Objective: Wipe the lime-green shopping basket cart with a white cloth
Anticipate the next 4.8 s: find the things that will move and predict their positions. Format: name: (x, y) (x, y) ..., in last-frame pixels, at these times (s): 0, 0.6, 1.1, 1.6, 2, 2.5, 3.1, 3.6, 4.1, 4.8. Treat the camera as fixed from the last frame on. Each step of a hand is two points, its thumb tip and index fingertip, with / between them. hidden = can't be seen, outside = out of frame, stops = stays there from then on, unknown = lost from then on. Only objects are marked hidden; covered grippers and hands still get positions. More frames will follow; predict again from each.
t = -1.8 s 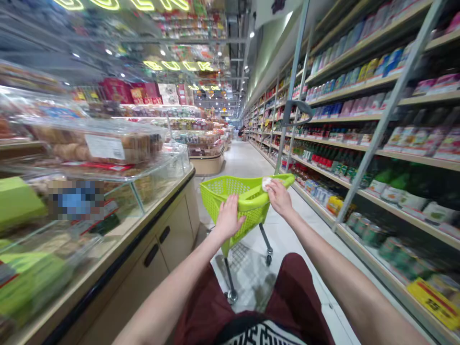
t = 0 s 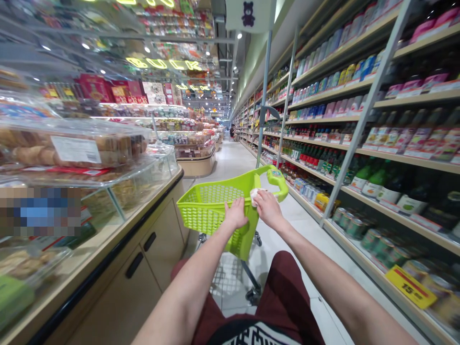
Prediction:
white cloth: (254, 196) (258, 196) (254, 197) (250, 198) (249, 198) (257, 203) (235, 207) (221, 208) (198, 209) (194, 211)
left hand: (248, 219)/(245, 199) (245, 222)/(243, 202) (241, 223)/(239, 204) (236, 225)/(235, 207) (239, 226)/(236, 207) (257, 212)/(257, 201) (235, 209)/(238, 203) (220, 211)/(224, 206) (199, 214)/(203, 208) (195, 216)/(200, 209)
right hand: (259, 204)/(253, 200) (263, 202)/(258, 197) (259, 205)/(253, 201) (252, 207)/(247, 201) (252, 210)/(248, 200) (270, 203)/(269, 190) (272, 205)/(269, 195) (250, 213)/(246, 204) (240, 217)/(236, 206) (242, 216)/(239, 205)

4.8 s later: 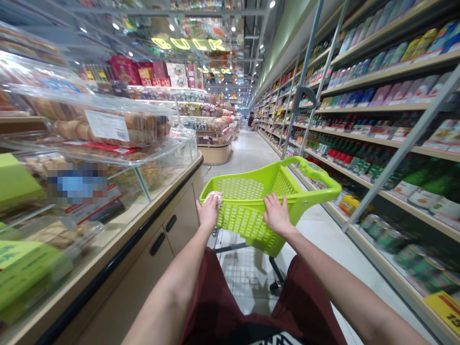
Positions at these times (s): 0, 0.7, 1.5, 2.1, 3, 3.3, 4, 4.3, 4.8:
white cloth: (216, 198) (249, 199) (271, 198) (293, 199) (297, 215) (290, 220) (273, 212) (268, 209) (251, 206)
left hand: (217, 204)/(222, 197) (248, 205)/(254, 197) (255, 210)/(249, 196) (252, 214)/(250, 198) (271, 233)/(276, 214) (267, 233)/(271, 214) (256, 229)/(258, 210) (251, 228)/(252, 209) (239, 228)/(241, 209)
right hand: (267, 210)/(264, 198) (271, 212)/(267, 199) (277, 198)/(270, 192) (302, 203)/(293, 194) (302, 223)/(295, 212) (294, 227)/(286, 219) (277, 217)/(270, 207) (271, 216)/(264, 207) (254, 213)/(247, 205)

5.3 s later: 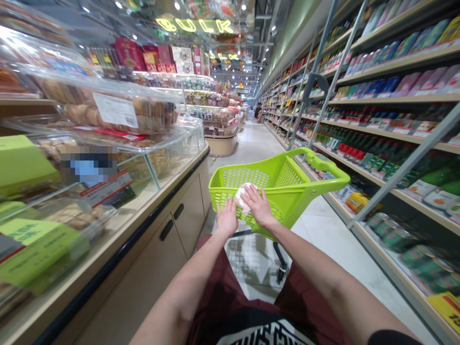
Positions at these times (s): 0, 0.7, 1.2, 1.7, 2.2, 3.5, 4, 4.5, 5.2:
white cloth: (244, 196) (237, 201) (224, 197) (211, 196) (219, 196) (254, 206) (269, 203) (285, 202) (298, 215)
left hand: (235, 219)/(235, 201) (226, 219)/(226, 202) (215, 219)/(214, 203) (207, 221)/(206, 205) (214, 220)/(212, 203) (244, 219)/(244, 201) (257, 219)/(259, 200) (272, 218)/(275, 200) (287, 221)/(291, 203)
right hand: (248, 203)/(241, 196) (238, 209)/(233, 202) (226, 203)/(221, 197) (214, 203)/(208, 197) (222, 204)/(216, 197) (257, 213)/(250, 206) (270, 211)/(264, 203) (286, 209)/(280, 199) (304, 221)/(296, 212)

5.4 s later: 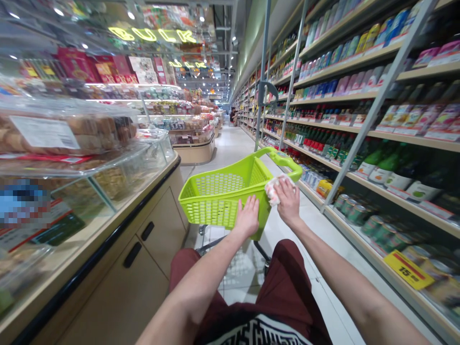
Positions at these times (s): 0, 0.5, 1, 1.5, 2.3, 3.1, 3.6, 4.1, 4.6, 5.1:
white cloth: (275, 189) (262, 194) (248, 205) (238, 214) (218, 203) (209, 216) (197, 215) (208, 209) (215, 210) (225, 205)
left hand: (256, 219)/(258, 200) (248, 216)/(251, 198) (237, 217)/(238, 200) (228, 219)/(228, 203) (209, 221)/(208, 204) (192, 229)/(190, 211) (182, 229)/(178, 212) (189, 227)/(186, 209) (202, 220)/(199, 203) (209, 218)/(207, 201)
right hand: (280, 197)/(274, 187) (267, 202)/(261, 191) (251, 211)/(244, 203) (240, 219)/(234, 212) (220, 209)/(214, 202) (210, 223)/(205, 219) (198, 222)/(196, 221) (209, 218)/(204, 215) (219, 215)/(213, 212) (227, 211)/(221, 207)

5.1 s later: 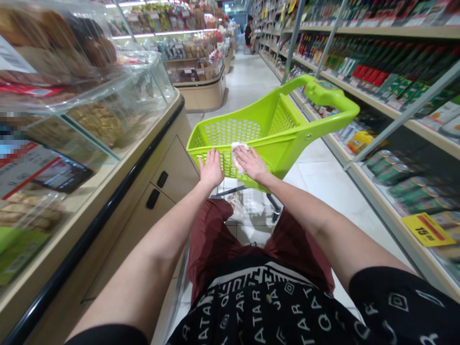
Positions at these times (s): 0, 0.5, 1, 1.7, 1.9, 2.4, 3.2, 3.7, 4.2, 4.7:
lime-green shopping cart: (257, 144) (257, 140) (254, 145) (259, 143) (260, 142) (260, 139) (265, 137) (265, 137) (267, 135) (262, 136)
white cloth: (239, 156) (242, 149) (272, 138) (259, 142) (264, 141) (249, 145) (254, 147) (253, 151) (261, 148) (248, 180)
left hand: (221, 170)/(217, 151) (224, 170)/(222, 150) (217, 162)/(214, 143) (225, 172)/(222, 149) (224, 173)/(222, 150) (224, 175)/(220, 154) (226, 183)/(225, 160) (227, 181)/(231, 160) (236, 181)/(239, 159) (233, 183)/(234, 159)
right hand: (241, 163)/(234, 158) (246, 160)/(238, 153) (277, 145)/(269, 135) (267, 145)/(259, 138) (272, 144)/(264, 136) (256, 151)/(248, 143) (260, 154)/(252, 145) (263, 158)/(253, 148) (267, 154)/(259, 144) (257, 185)/(248, 175)

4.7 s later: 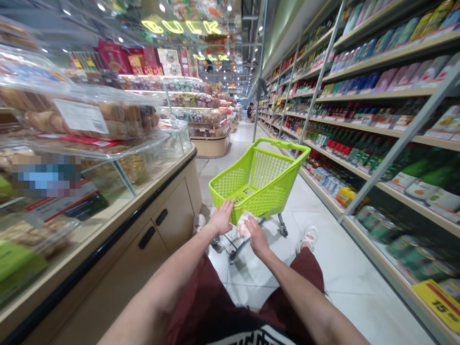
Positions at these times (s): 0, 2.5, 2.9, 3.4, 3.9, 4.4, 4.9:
white cloth: (244, 224) (250, 210) (246, 212) (254, 197) (257, 208) stops
left hand: (230, 226)/(233, 203) (246, 235)/(246, 219) (225, 220)/(226, 201) (230, 220)/(233, 204) (243, 223)/(249, 205) (239, 214)/(242, 201) (240, 221)/(243, 201)
right hand: (252, 230)/(244, 220) (254, 217)/(249, 206) (253, 217)/(246, 206) (259, 202)/(252, 194) (263, 214)/(256, 205) (264, 211)/(259, 202) (261, 214)/(255, 205)

